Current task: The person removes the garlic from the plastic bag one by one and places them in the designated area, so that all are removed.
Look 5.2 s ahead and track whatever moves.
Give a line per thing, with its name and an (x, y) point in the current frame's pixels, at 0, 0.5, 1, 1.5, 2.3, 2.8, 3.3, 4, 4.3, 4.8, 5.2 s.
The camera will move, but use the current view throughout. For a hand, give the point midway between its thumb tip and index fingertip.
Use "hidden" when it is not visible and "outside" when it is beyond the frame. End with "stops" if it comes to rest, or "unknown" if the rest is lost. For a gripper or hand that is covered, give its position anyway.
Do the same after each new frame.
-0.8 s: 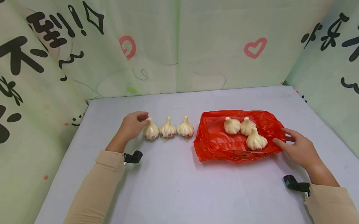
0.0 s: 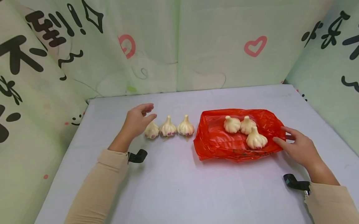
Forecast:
white garlic bulb: (232, 124) (232, 124) (232, 124) (232, 124) (232, 124) (234, 125) (232, 126) (230, 120) (223, 120) (211, 122) (202, 129)
left hand: (160, 110) (179, 114) (198, 115) (217, 115) (234, 118) (235, 119) (232, 119) (233, 108) (227, 107) (216, 110) (205, 117)

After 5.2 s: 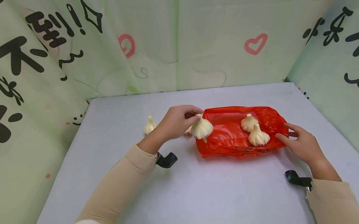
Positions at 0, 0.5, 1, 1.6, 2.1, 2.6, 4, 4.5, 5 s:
white garlic bulb: (202, 128) (185, 138) (184, 143) (184, 142) (185, 141) stops
left hand: (205, 116) (190, 127) (189, 132) (191, 132) (191, 131) (188, 129) (191, 121) (214, 122) (247, 126)

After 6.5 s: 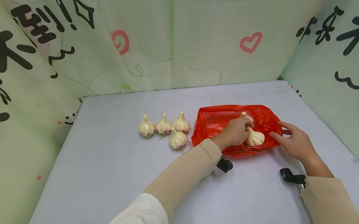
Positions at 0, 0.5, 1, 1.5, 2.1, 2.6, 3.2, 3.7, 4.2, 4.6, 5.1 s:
white garlic bulb: (255, 138) (253, 138) (250, 127) (237, 120) (220, 119) (200, 117) (178, 119) (166, 122) (159, 128) (161, 132) (162, 137)
left hand: (253, 129) (251, 131) (247, 120) (235, 113) (220, 110) (199, 108) (180, 107) (171, 109) (165, 116) (164, 120) (165, 125)

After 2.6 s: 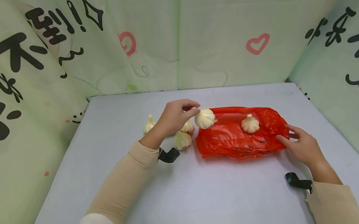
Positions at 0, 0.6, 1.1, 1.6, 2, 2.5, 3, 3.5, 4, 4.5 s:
white garlic bulb: (205, 118) (183, 120) (171, 123) (164, 129) (165, 133) (166, 138) (166, 141) stops
left hand: (204, 109) (185, 108) (176, 110) (170, 116) (169, 121) (170, 125) (170, 128) stops

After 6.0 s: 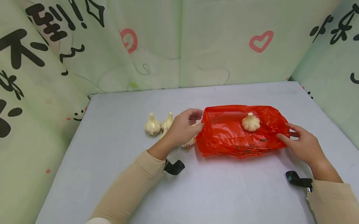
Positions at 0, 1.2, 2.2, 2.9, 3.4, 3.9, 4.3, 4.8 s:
white garlic bulb: (251, 123) (251, 123) (256, 127) (256, 131) (256, 131) (241, 121) (221, 114) (203, 114)
left hand: (208, 118) (254, 120) (257, 122) (255, 125) (254, 124) (237, 115) (216, 109) (198, 107)

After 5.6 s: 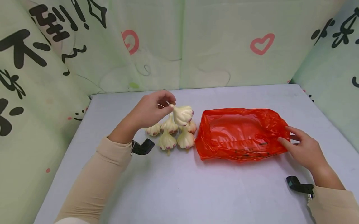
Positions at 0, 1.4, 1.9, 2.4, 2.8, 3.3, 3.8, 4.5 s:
white garlic bulb: (183, 115) (154, 120) (150, 128) (149, 135) (148, 142) stops
left hand: (179, 106) (152, 110) (151, 117) (152, 125) (152, 130) (152, 133) (153, 134) (155, 135)

